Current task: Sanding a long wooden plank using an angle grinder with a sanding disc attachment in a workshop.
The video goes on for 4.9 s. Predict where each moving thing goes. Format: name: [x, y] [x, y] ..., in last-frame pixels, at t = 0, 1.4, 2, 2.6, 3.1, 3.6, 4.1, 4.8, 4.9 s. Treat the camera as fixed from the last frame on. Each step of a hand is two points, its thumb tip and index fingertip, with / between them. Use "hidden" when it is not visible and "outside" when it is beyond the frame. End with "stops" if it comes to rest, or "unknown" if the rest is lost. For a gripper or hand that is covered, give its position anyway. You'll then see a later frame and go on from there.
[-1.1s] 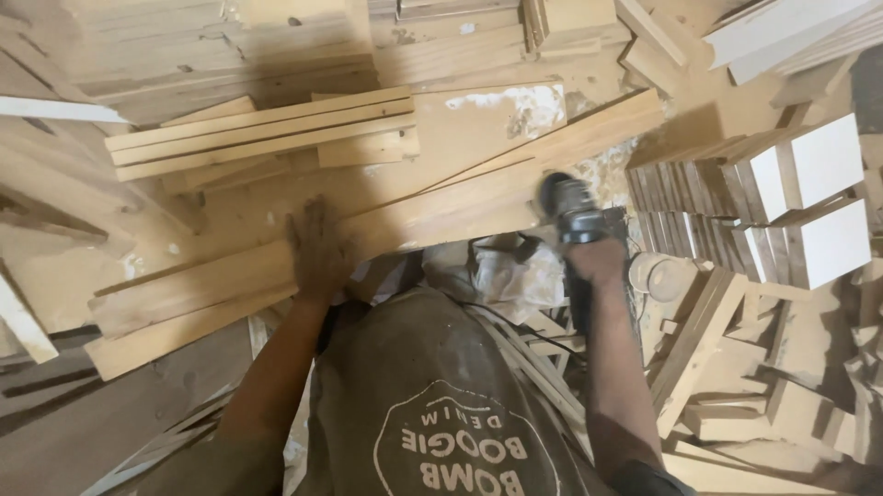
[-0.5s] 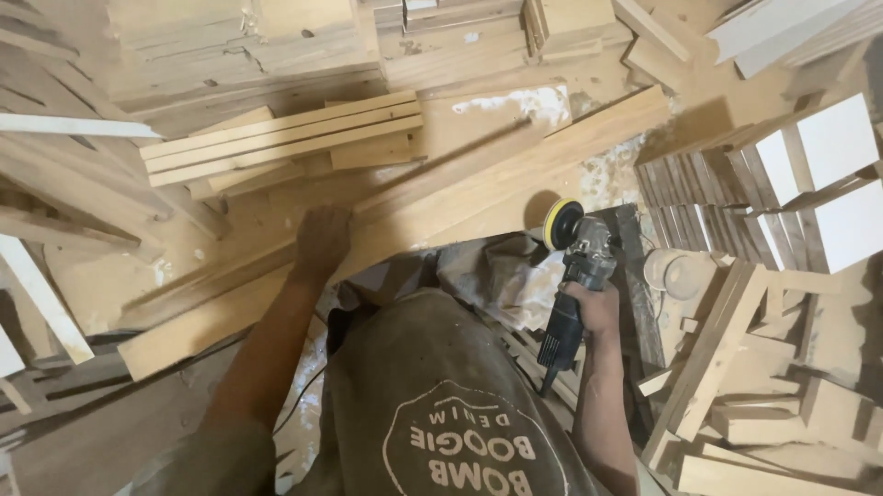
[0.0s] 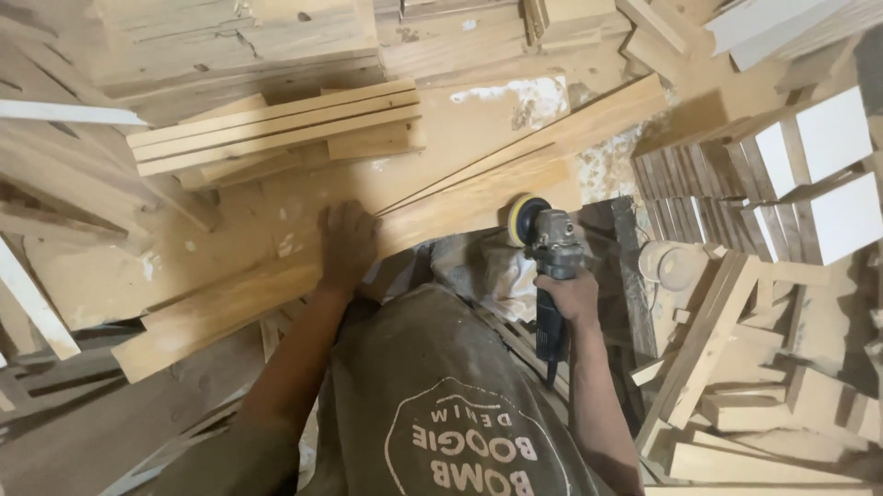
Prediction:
angle grinder with yellow sanding disc: [555, 269] [515, 223] [537, 235] [583, 209] [418, 279] [404, 257] [423, 257] [370, 306] [377, 310]
long light wooden plank: [362, 244] [354, 249] [358, 249] [350, 248] [360, 255] [342, 250] stops
left hand: [378, 225]/[369, 222] [348, 234]/[345, 211] [347, 234]/[344, 211] [347, 231]/[343, 210] [271, 266]/[263, 247] [264, 277]/[256, 249] [257, 274]/[253, 251] stops
right hand: [534, 278]/[556, 272] [504, 244]/[518, 233] [521, 260]/[549, 244] [570, 218]/[590, 218] [417, 302]/[432, 276] [388, 289]/[412, 258] [402, 284]/[427, 261] [364, 333]/[392, 293] [367, 341]/[396, 300]

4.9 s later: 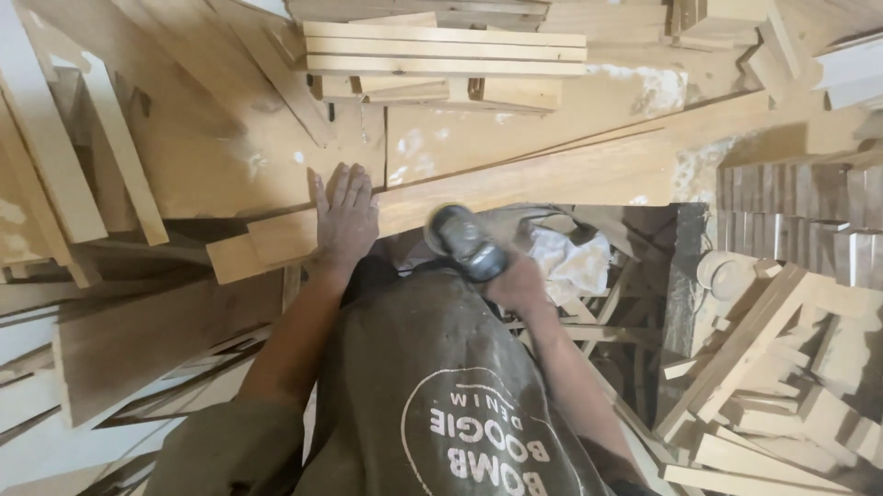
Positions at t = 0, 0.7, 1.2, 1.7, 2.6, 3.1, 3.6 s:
angle grinder with yellow sanding disc: [481, 259] [636, 252] [704, 270] [698, 245] [592, 213] [577, 196] [633, 185]
long light wooden plank: [458, 194] [467, 189] [571, 132] [439, 101] [446, 198] [441, 199] [436, 199]
left hand: [379, 197]/[369, 174] [480, 208]/[474, 162] [521, 172]/[514, 134] [498, 125]/[490, 161] [457, 163]/[438, 143] [462, 168]/[453, 151] [458, 177]/[453, 152]
right hand: [471, 287]/[497, 253] [640, 241]/[637, 239] [708, 256]/[702, 254] [694, 234]/[701, 232] [594, 242]/[599, 214] [574, 218]/[583, 193] [627, 216]/[640, 204]

